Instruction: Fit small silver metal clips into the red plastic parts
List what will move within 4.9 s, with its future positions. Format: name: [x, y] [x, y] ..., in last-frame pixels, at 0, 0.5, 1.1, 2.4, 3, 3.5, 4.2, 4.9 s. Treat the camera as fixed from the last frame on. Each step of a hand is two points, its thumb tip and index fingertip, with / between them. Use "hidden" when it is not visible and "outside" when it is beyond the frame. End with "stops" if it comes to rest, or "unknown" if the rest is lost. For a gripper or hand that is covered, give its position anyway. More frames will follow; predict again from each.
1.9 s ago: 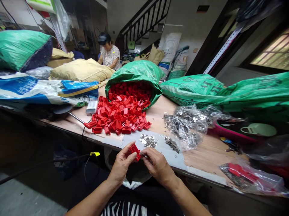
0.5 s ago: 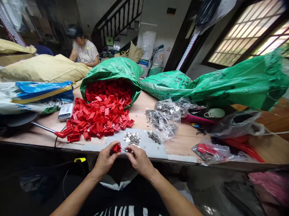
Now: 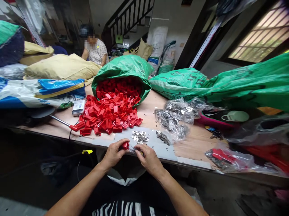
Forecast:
red plastic part: [126, 145] [126, 146] [125, 146] [126, 155] [127, 157] hidden hidden hidden
small yellow-handled pick tool: [135, 150] [133, 150] hidden hidden hidden hidden [224, 147] [252, 154]
left hand: [127, 150]/[129, 141] [127, 149]/[131, 141] [129, 150]/[130, 143] [123, 148]/[127, 148] [124, 151]/[125, 154] [122, 169]/[119, 160] [119, 174]/[117, 167] unknown
right hand: [137, 151]/[133, 149] [135, 150]/[131, 149] [133, 150]/[130, 150] [132, 156]/[127, 148] [136, 152]/[130, 150] [181, 147]/[179, 145] [223, 149]/[221, 150] [250, 159]/[254, 160]

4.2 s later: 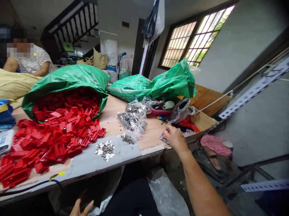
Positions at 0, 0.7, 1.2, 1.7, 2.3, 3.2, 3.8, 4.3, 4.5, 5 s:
red plastic part: hidden hidden hidden hidden hidden [83, 154] [94, 171] [94, 176] [94, 178] [93, 179]
small yellow-handled pick tool: [166, 128] [180, 126] [181, 125] hidden hidden hidden [105, 159] [104, 166] [103, 168] [102, 165]
small silver metal clip: hidden hidden hidden hidden hidden [112, 144] [98, 165] hidden hidden hidden
right hand: [166, 130]/[165, 130] [180, 130]/[182, 129] [180, 129]/[180, 129] [128, 141]/[126, 141] [118, 133]/[119, 134] [113, 144]/[114, 144] [100, 164]/[101, 165] [101, 169]/[99, 171] [102, 170]/[98, 174] [102, 165]/[98, 168]

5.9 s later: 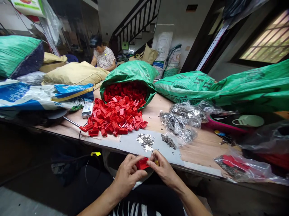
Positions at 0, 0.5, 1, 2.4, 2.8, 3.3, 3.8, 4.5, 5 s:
red plastic part: [143, 163] [142, 170] [138, 163] [135, 153] [135, 154] [135, 154] [132, 148] [132, 148] [131, 150]
small yellow-handled pick tool: [155, 158] [154, 165] hidden hidden hidden [146, 157] [141, 152] [138, 153] [139, 152]
left hand: [144, 167]/[145, 157] [143, 175]/[147, 166] [138, 166]/[139, 157] [135, 153]/[135, 142] [136, 155]/[136, 143] [135, 155]/[135, 142] [135, 153]/[136, 143] [136, 154]/[137, 145] [135, 154]/[135, 147]
right hand: [147, 160]/[151, 162] [148, 168]/[147, 163] [155, 146]/[153, 146] [141, 159]/[141, 160] [142, 158]/[140, 162] [143, 158]/[141, 156] [143, 154]/[139, 151] [142, 154]/[138, 155] [141, 154]/[138, 152]

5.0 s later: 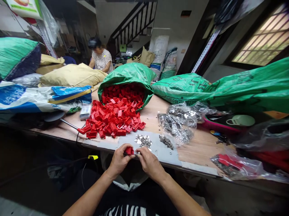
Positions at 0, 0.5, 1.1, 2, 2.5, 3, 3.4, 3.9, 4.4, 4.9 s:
red plastic part: [129, 151] [130, 156] [131, 158] hidden hidden hidden hidden hidden hidden hidden
left hand: [134, 155]/[133, 148] [127, 150]/[129, 151] [128, 152]/[132, 153] [125, 174]/[124, 165] [125, 175]/[123, 166] [125, 175]/[122, 167] [125, 176]/[122, 167] [125, 176]/[122, 167] [129, 176]/[126, 171] [159, 154]/[156, 148]
right hand: [140, 154]/[136, 153] [136, 160]/[132, 152] [137, 158]/[132, 155] [165, 138]/[160, 133] [165, 138]/[162, 137] [165, 140]/[162, 137] [163, 139]/[161, 138] [163, 137]/[162, 139] [165, 136]/[164, 138] [163, 143]/[162, 145]

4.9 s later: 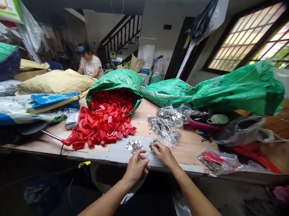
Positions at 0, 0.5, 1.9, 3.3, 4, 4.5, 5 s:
small silver metal clip: hidden [152, 149] [151, 148] [154, 149] [153, 152] [148, 154] [146, 156]
left hand: [149, 158]/[146, 152] [154, 146]/[149, 148] [152, 147]/[149, 147] [151, 150]/[153, 150] [151, 150]/[152, 155] [146, 152]/[146, 156] [125, 146]/[129, 142]
right hand: [153, 146]/[152, 149] [154, 148]/[152, 147] [154, 149]/[152, 148] [158, 150]/[157, 152] [155, 153]/[155, 158] [149, 155]/[150, 155] [147, 158]/[148, 159]

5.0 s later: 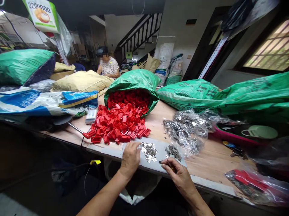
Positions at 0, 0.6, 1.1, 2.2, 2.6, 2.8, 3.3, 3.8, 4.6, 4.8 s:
red plastic part: hidden [128, 139] [138, 169] [140, 176] [140, 176] [140, 175] [141, 176] [142, 176] [139, 172] [140, 170]
small yellow-handled pick tool: [170, 164] [170, 166] [164, 167] [150, 176] [152, 175] [152, 170] [155, 173] [153, 172] hidden hidden
small silver metal clip: [160, 162] [159, 163] [152, 164] [145, 172] hidden hidden hidden hidden hidden hidden
left hand: [139, 148]/[143, 144] [130, 143]/[132, 140] [141, 160]/[142, 159] [140, 177]/[145, 173] [143, 177]/[144, 174] [143, 176]/[143, 171] [143, 177]/[146, 173] [138, 177]/[147, 172] [145, 178]/[143, 169] [146, 178]/[144, 163]
right hand: [162, 164]/[163, 166] [163, 166]/[161, 164] [156, 166]/[154, 165] [148, 175]/[145, 177] [148, 174]/[145, 176] [151, 171]/[148, 171] [149, 172]/[150, 176] [147, 171]/[149, 177] [148, 176]/[144, 174] [148, 181]/[143, 181]

